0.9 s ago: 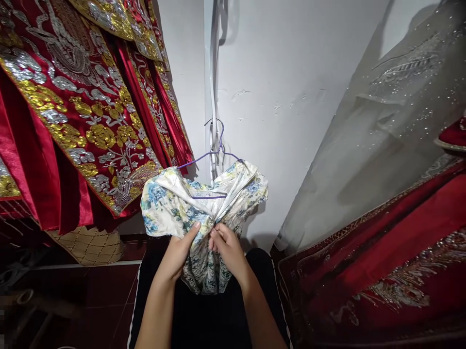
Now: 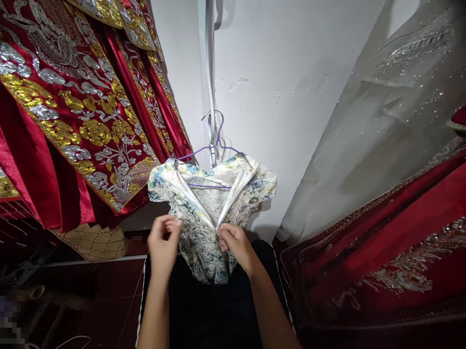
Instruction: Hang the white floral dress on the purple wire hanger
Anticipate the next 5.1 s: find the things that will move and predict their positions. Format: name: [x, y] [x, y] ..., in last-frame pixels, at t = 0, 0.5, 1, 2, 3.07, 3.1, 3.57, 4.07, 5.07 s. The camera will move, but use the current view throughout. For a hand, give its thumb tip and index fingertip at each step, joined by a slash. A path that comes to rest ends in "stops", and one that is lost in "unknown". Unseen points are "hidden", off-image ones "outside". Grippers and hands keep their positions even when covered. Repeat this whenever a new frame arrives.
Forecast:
white floral dress: [210, 213] [219, 211] [217, 211] [216, 210] [216, 212] [216, 212] [222, 210] [209, 207] [227, 256]
left hand: [181, 224]/[174, 220] [223, 235]/[222, 244] [221, 238]/[220, 245] [222, 249]/[220, 255] [222, 237]/[223, 247] [222, 232]/[223, 239] [229, 182]/[230, 184] [141, 191]/[143, 198] [231, 223]/[235, 238]
right hand: [219, 232]/[225, 243] [224, 231]/[227, 246] [225, 225]/[225, 238] [227, 195]/[224, 205] [242, 176]/[233, 185] [242, 177]/[233, 186] [232, 180]/[228, 188] [221, 217]/[220, 226] [229, 240]/[227, 236]

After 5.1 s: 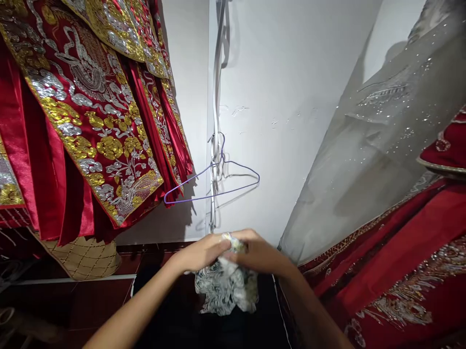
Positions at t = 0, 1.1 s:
white floral dress: [227, 276] [215, 242]
left hand: [231, 241]/[235, 256] [171, 218]/[160, 223]
right hand: [229, 258]/[227, 254] [248, 206]/[255, 213]

